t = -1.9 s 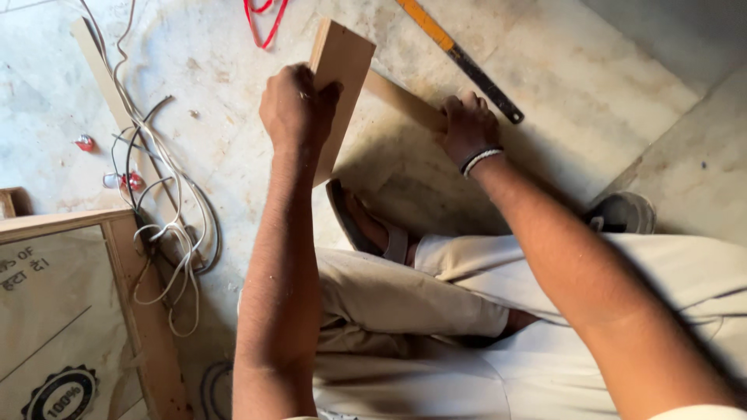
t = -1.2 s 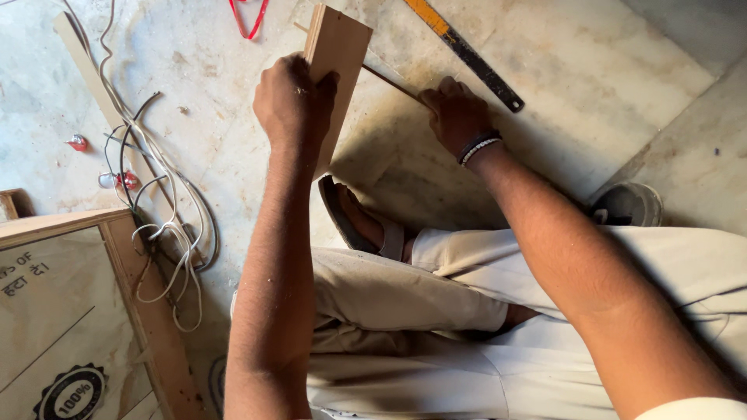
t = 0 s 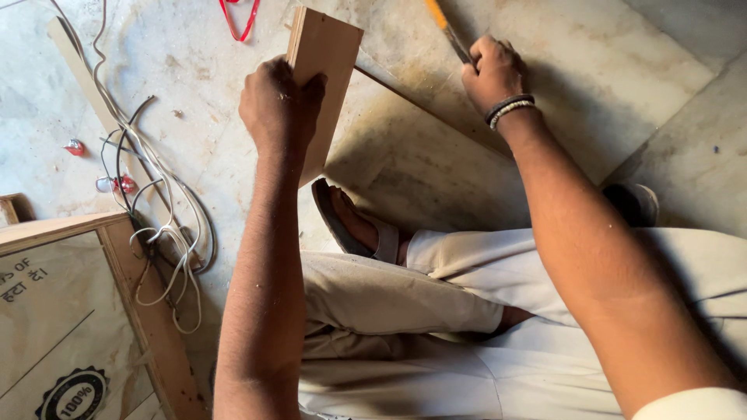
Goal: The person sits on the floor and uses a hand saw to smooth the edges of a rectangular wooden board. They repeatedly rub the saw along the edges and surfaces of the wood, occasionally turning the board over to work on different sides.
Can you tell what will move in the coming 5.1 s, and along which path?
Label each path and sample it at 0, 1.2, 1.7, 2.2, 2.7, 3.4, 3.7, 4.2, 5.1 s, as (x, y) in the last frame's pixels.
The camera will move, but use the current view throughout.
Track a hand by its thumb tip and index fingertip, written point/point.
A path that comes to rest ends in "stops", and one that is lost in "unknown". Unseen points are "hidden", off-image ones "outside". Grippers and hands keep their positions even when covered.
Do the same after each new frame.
rectangular plywood board: (323, 91) (328, 78) (315, 92) (319, 91) (342, 123) (451, 209) (471, 219) (570, 180) (551, 205)
orange and black hacksaw blade: (460, 49) (390, 58) (384, 56) (408, 64) (521, 131) (579, 179) (605, 174) (506, 220) (515, 231)
left hand: (321, 78)/(302, 81) (325, 70)/(309, 74) (320, 72)/(316, 69) (332, 77)/(311, 69) (302, 136)/(311, 121) (400, 206)/(400, 190) (427, 246)/(426, 220) (494, 208)/(490, 193) (497, 237)/(517, 206)
right hand: (467, 64)/(475, 52) (405, 71)/(415, 72) (422, 77)/(425, 75) (445, 81)/(445, 101) (531, 135)/(504, 122) (532, 204)/(546, 194) (543, 202)/(559, 190) (530, 231)/(521, 214) (540, 261)/(530, 280)

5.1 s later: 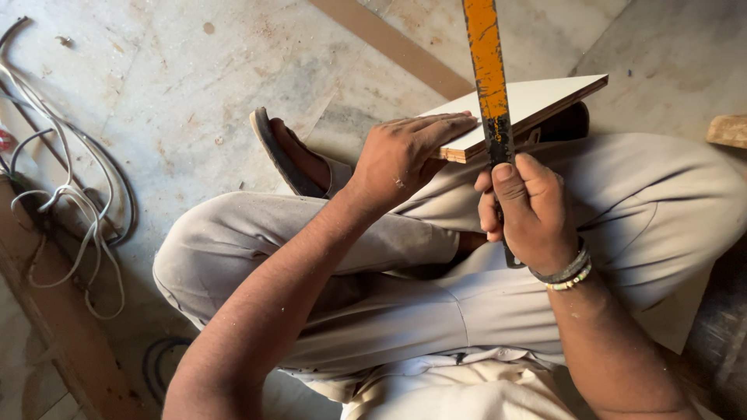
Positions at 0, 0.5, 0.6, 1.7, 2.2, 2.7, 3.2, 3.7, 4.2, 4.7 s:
rectangular plywood board: (502, 114) (491, 120) (487, 118) (485, 79) (524, 115) (511, 106) (570, 138) (351, 42) (269, 38) (272, 36)
orange and black hacksaw blade: (495, 117) (508, 128) (515, 129) (678, 94) (734, 29) (720, 0) outside (539, 67) outside outside
left hand: (451, 155)/(472, 118) (470, 156)/(482, 124) (472, 156)/(483, 123) (437, 86)/(426, 70) (374, 61)/(401, 111) (370, 69)/(386, 85) (427, 355)/(520, 148) (319, 2)/outside outside outside
right hand: (499, 164)/(485, 190) (511, 170)/(496, 200) (512, 177)/(498, 204) (639, 156)/(609, 175) (684, 83)/(667, 115) (666, 73)/(648, 79) (671, 92)/(640, 81) (514, 120)/(502, 99) (417, 41)/(421, 22) (381, 38)/(384, 21)

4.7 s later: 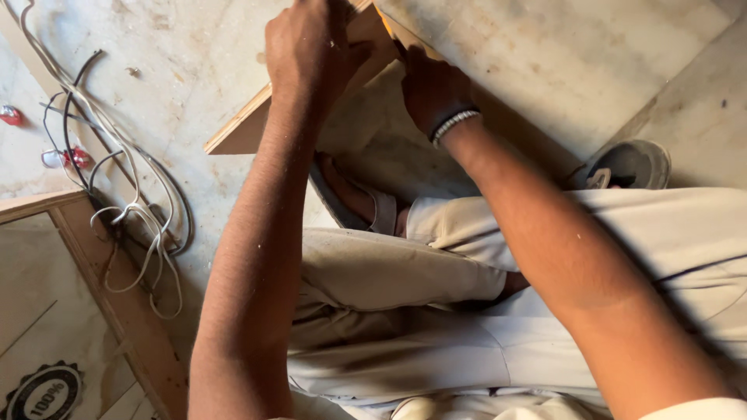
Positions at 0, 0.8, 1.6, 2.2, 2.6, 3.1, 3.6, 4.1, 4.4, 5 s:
rectangular plywood board: (309, 82) (307, 86) (303, 78) (300, 52) (300, 68) (291, 86) (278, 99) (298, 92) (271, 45) (288, 67)
orange and black hacksaw blade: (394, 37) (399, 38) (531, 28) (501, 19) stops
thin wooden strip: (479, 93) (479, 93) (479, 93) (412, 58) (397, 29) outside outside outside outside (375, 32)
left hand: (367, 44)/(347, 20) (363, 31)/(349, 16) (314, 41)/(288, 30) outside outside/(237, 10) (244, 10)/(215, 34) (241, 37)/(214, 47) (241, 22)/(228, 44) outside (380, 36)/(359, 43)
right hand: (414, 77)/(419, 61) (406, 78)/(404, 45) (521, 67)/(538, 44) (443, 101)/(441, 74) (435, 89)/(444, 67) outside outside outside (390, 20)/outside (423, 22)/(439, 2)

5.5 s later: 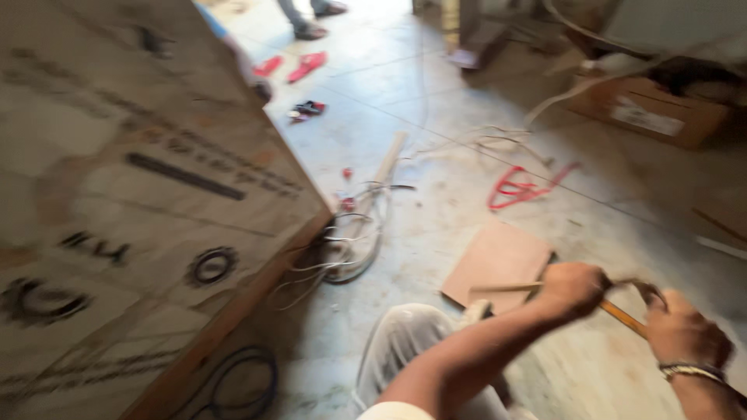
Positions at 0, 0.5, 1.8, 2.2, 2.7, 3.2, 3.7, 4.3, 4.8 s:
thin wooden strip: (619, 283) (651, 340) (602, 318) (616, 319) (614, 321) stops
thin wooden strip: hidden hidden (591, 314) (578, 303) (585, 308) (589, 311) stops
left hand: (608, 278)/(595, 284) (668, 328)/(672, 312) (601, 311)/(587, 302) (586, 302)/(577, 287) (594, 303)/(581, 285) (599, 306)/(584, 285) (601, 307)/(584, 286) (604, 317)/(588, 298) (602, 318)/(587, 301)
right hand: (657, 289)/(663, 306) (681, 318)/(663, 302) (606, 323)/(612, 319) (607, 316)/(624, 301) (606, 318)/(622, 306) (606, 320)/(622, 308) (606, 321)/(625, 308) (607, 322)/(627, 312) (605, 326)/(621, 313)

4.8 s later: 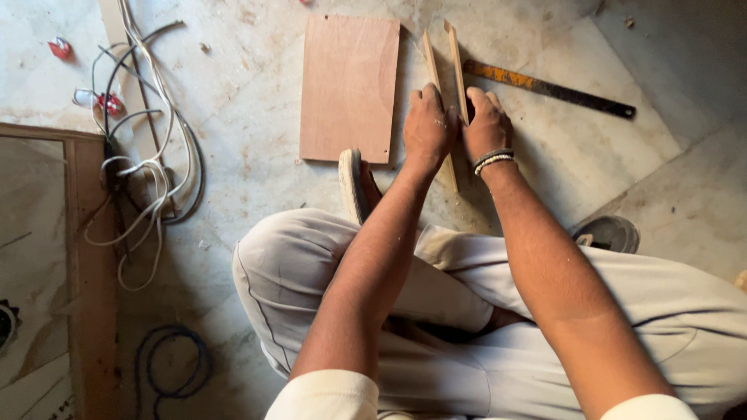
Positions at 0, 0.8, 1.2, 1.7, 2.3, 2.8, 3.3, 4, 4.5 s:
rectangular plywood board: (349, 89) (346, 92) (340, 84) (424, 92) (419, 95) (420, 94) (414, 94) (418, 90) (421, 93)
thin wooden strip: (463, 107) (460, 123) (460, 123) (460, 123) (460, 123) (459, 124) (433, 127) (436, 119) (442, 119)
thin wooden strip: (440, 111) (440, 127) (440, 127) (440, 127) (440, 127) (440, 127) (440, 127) (432, 120) (436, 121)
left hand: (453, 109)/(435, 96) (356, 84)/(291, 60) (335, 64)/(287, 62) (401, 95)/(386, 74) (419, 96)/(409, 83) (422, 96)/(408, 84) (417, 97)/(404, 82) (417, 85)/(402, 76) (424, 91)/(414, 82)
right hand: (459, 113)/(470, 90) (376, 145)/(400, 119) (372, 145)/(386, 120) (372, 147)/(374, 115) (373, 149)/(373, 120) (439, 134)/(455, 135) (441, 134)/(452, 114) (427, 146)/(437, 135) (429, 138)/(441, 123)

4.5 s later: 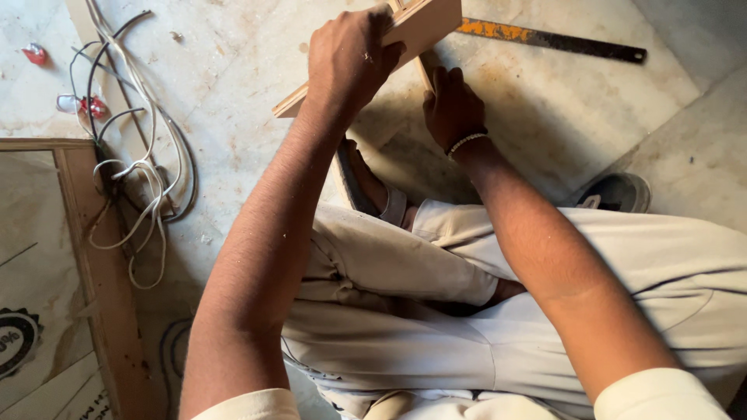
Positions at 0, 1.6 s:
rectangular plywood board: (376, 52) (401, 57)
orange and black hacksaw blade: (551, 41) (584, 69)
thin wooden strip: (434, 72) (484, 85)
thin wooden strip: (425, 76) (471, 90)
right hand: (426, 95)/(437, 76) (561, 61)/(581, 53)

